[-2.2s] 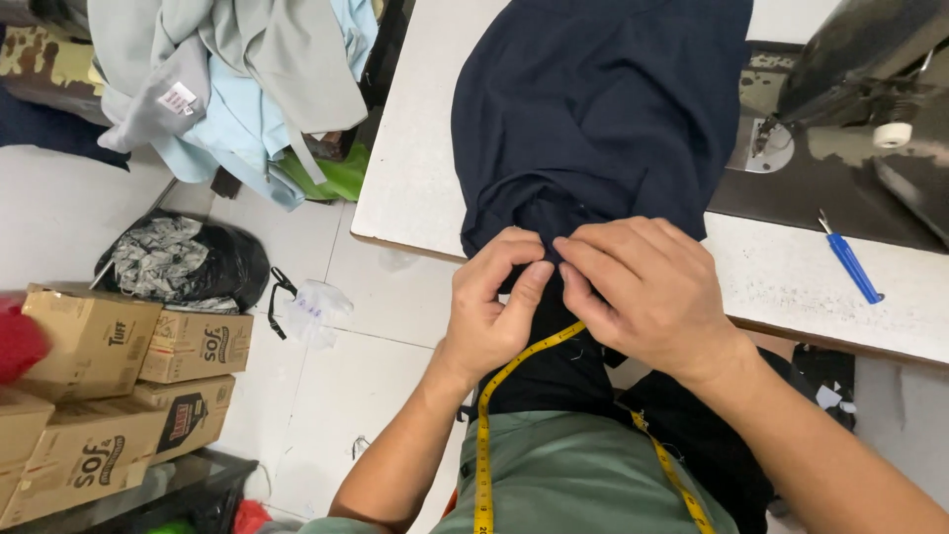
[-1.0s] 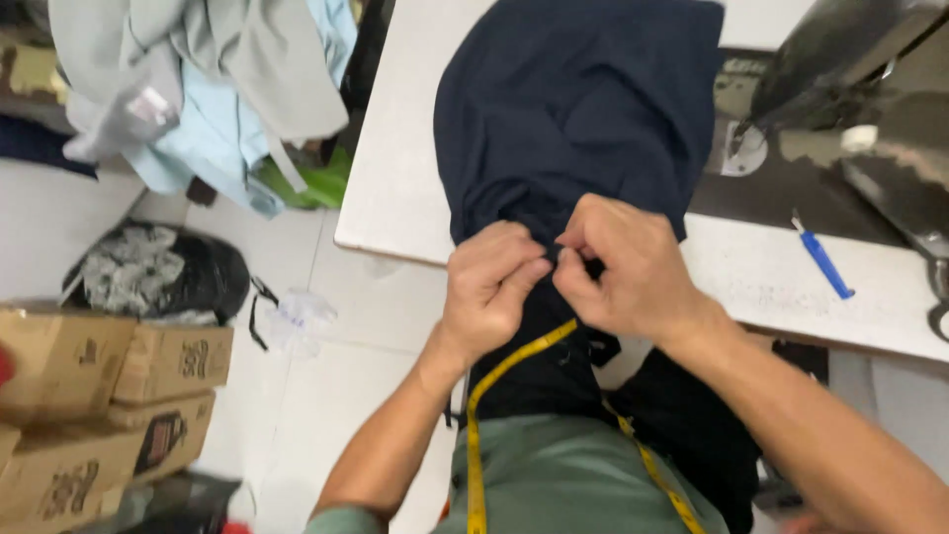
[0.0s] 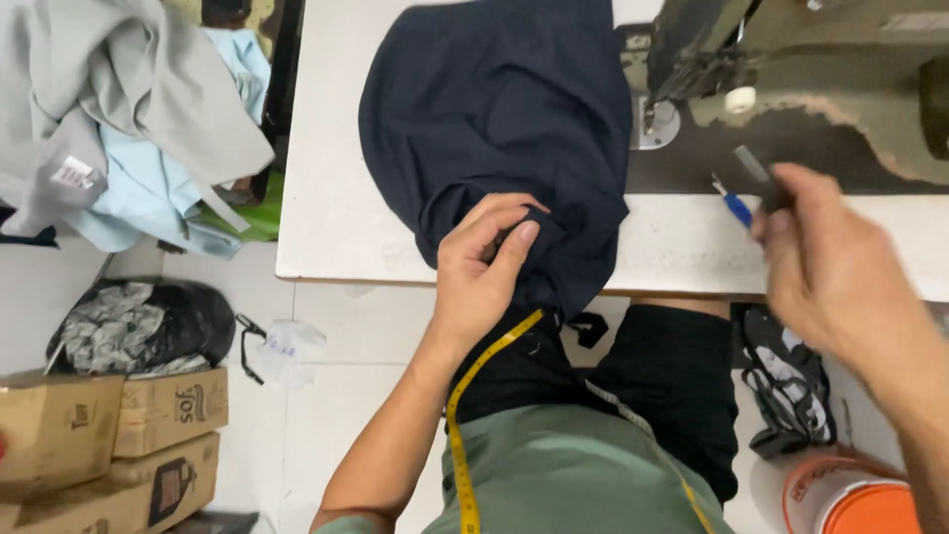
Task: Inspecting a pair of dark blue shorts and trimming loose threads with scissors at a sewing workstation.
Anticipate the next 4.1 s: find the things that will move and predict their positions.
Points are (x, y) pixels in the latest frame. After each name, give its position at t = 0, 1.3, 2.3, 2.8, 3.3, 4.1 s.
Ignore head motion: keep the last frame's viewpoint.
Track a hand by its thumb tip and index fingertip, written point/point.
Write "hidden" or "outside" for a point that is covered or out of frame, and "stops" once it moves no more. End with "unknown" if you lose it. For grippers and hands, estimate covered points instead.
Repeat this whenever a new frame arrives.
metal tailor scissors: (778, 205) (595, 340) (592, 313) (589, 318) (594, 315) (593, 324)
left hand: (532, 223)/(544, 220) (515, 245)/(521, 244) (526, 262)/(532, 254) (525, 268)/(532, 261) (536, 284)/(541, 281) (526, 270)/(531, 267)
right hand: (776, 224)/(775, 174) (565, 299)/(577, 298) (552, 284)/(558, 278) (552, 293)/(560, 284) (555, 278)/(558, 275) (550, 298)/(554, 290)

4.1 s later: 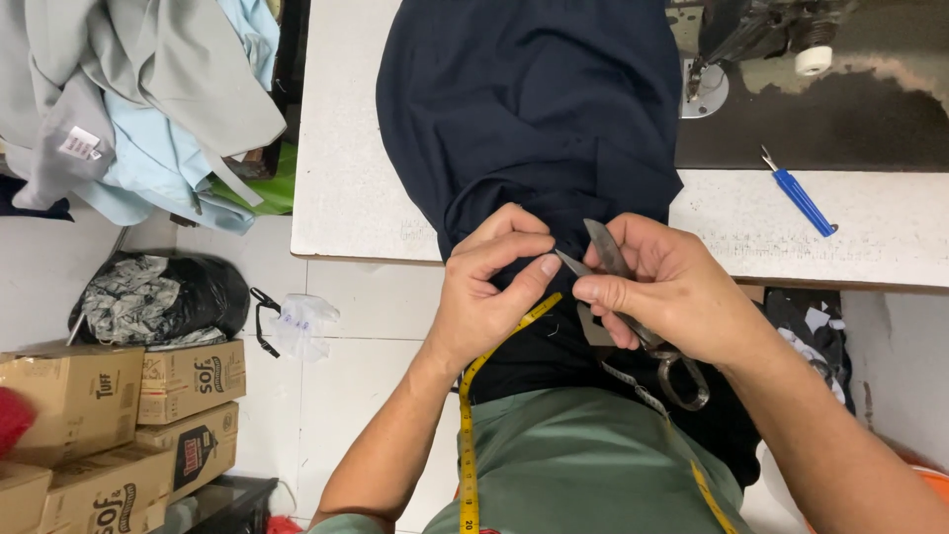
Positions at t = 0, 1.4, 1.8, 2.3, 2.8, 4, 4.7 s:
metal tailor scissors: (641, 319) (637, 335) (647, 288) (923, 178) outside outside (739, 310)
left hand: (558, 255)/(564, 252) (556, 267)/(562, 266) (586, 317)/(591, 310) (559, 246)/(566, 243) (569, 261)/(574, 256) (559, 250)/(563, 254) (576, 256)/(583, 243)
right hand: (581, 284)/(585, 275) (579, 294)/(594, 287) (602, 201)/(621, 213) (854, 157)/(856, 128) (596, 248)/(590, 243) (693, 208)/(685, 190) (698, 294)/(673, 289)

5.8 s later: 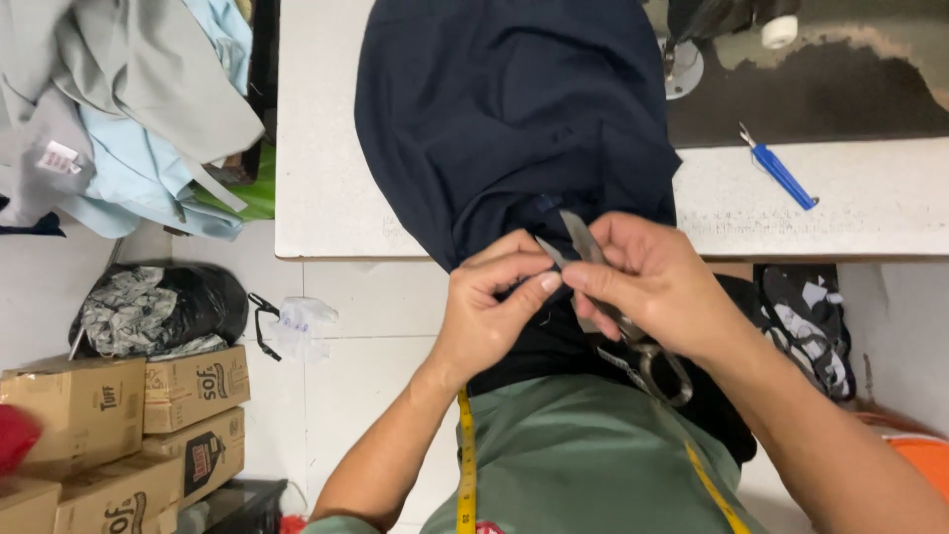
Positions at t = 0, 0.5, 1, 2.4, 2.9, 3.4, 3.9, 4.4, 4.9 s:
dark blue shorts: (515, 126) (516, 123) (517, 130) (526, 137) (526, 135) (529, 136) stops
metal tailor scissors: (623, 314) (628, 331) (623, 333) (639, 363) (647, 368) (653, 373) (646, 369) (651, 369) (642, 318)
left hand: (557, 275)/(561, 275) (536, 261)/(544, 247) (544, 273)/(557, 256) (556, 270)/(563, 251) (556, 270)/(564, 254) (554, 273)/(564, 259) (555, 271)/(565, 257) (559, 273)/(569, 259) (549, 266)/(556, 251)
right hand: (565, 272)/(581, 275) (582, 294)/(596, 288) (578, 288)/(591, 288) (586, 288)/(587, 311) (586, 287)/(594, 315) (588, 291)/(583, 313) (585, 287)/(585, 316) (588, 282)/(586, 319) (599, 296)/(594, 300)

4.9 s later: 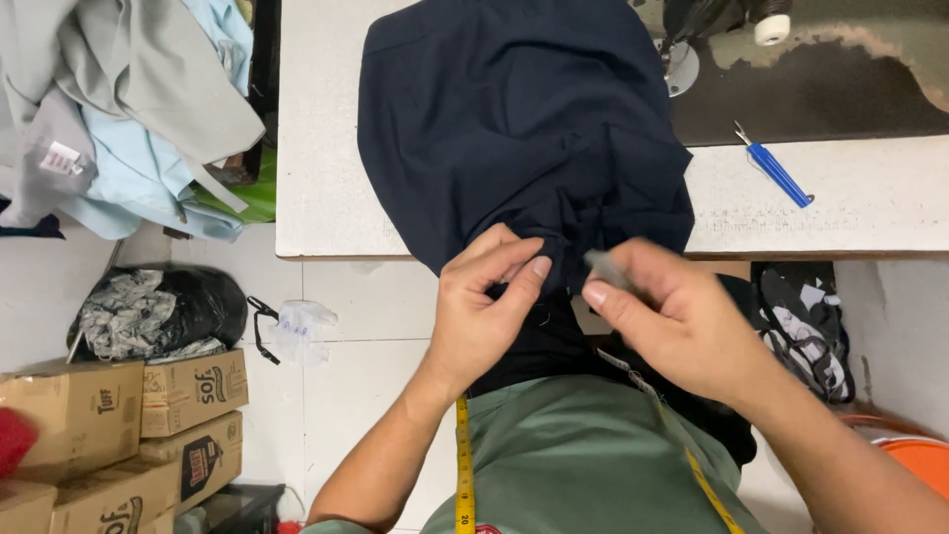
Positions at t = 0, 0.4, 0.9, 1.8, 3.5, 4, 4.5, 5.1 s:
dark blue shorts: (525, 136) (516, 139) (514, 131) (516, 130) (519, 152) (458, 92) (476, 53) (477, 66)
metal tailor scissors: (638, 304) (637, 264) (646, 233) (871, 138) (871, 138) (928, 154) (661, 73) (589, 103)
left hand: (546, 258)/(553, 243) (542, 266)/(551, 263) (517, 246)/(523, 245) (502, 254)/(515, 247) (469, 270)/(483, 275) (234, 67)/(231, 43) (637, 56)/(646, 54) (632, 99)/(657, 86)
right hand: (595, 288)/(591, 292) (576, 263)/(555, 249) (557, 224)/(557, 205) (524, 259)/(547, 252) unknown

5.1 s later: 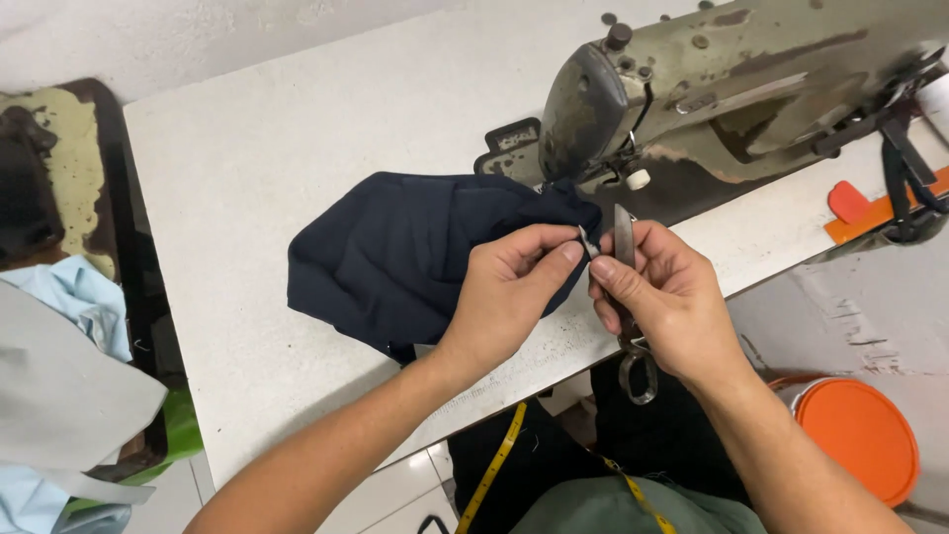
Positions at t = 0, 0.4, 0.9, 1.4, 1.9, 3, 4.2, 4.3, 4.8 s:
dark blue shorts: (423, 260) (438, 280) (445, 282) (473, 295) (472, 295) (508, 293) (541, 283) (547, 293) (524, 300)
metal tailor scissors: (629, 309) (650, 341) (667, 349) (741, 318) (682, 359) (788, 228) stops
left hand: (573, 250)/(582, 233) (583, 254)/(594, 238) (591, 268)/(598, 251) (599, 310)/(608, 289) (598, 282)/(608, 262) (618, 286)/(626, 287) (576, 316)/(588, 326) (568, 327)/(586, 335) (578, 345)/(565, 363)
right hand: (597, 259)/(598, 251) (601, 270)/(597, 255) (610, 276)/(601, 255) (713, 235)/(694, 227) (626, 306)/(635, 297) (643, 298)/(647, 280) (651, 275)/(671, 300) (655, 252)/(651, 273) (594, 313)/(577, 305)

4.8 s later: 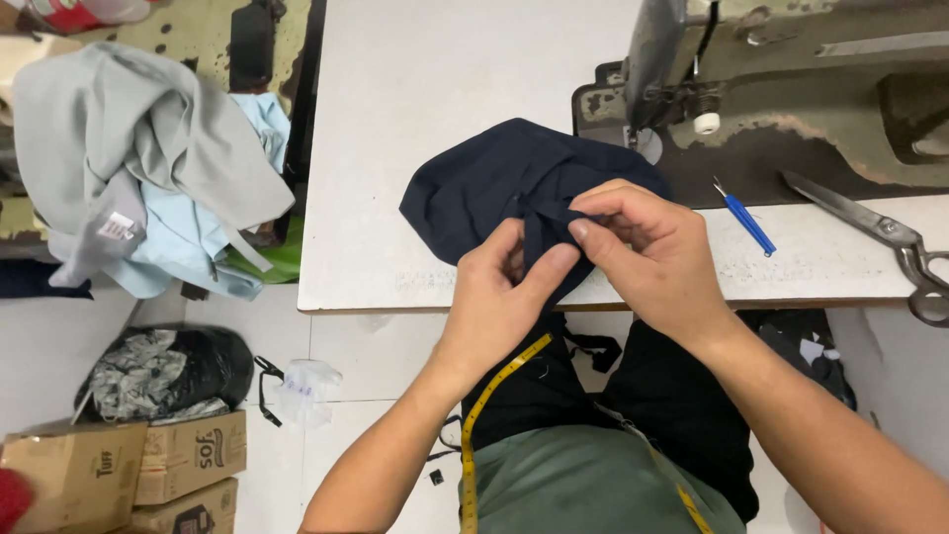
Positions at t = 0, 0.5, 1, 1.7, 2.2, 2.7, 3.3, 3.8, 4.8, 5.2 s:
dark blue shorts: (526, 193) (519, 192) (523, 194) (516, 199) (515, 220) (517, 235) (518, 249) (454, 289) (381, 350) (277, 217)
left hand: (559, 248)/(548, 264) (540, 228)/(537, 270) (527, 223)/(537, 205) (491, 229)/(496, 224) (470, 196)/(490, 197) (438, 218)/(448, 211) (429, 152)/(438, 142) (316, 155)/(354, 153) (198, 265)/(202, 249) (412, 78)/(422, 61)
right hand: (583, 224)/(572, 214) (597, 206)/(578, 222) (581, 223)/(573, 235) (510, 271)/(516, 229) (536, 251)/(503, 169) (535, 177)/(506, 165) (548, 230)/(509, 207) (498, 177)/(446, 71) (491, 388)/(441, 353) (484, 408)/(493, 413)

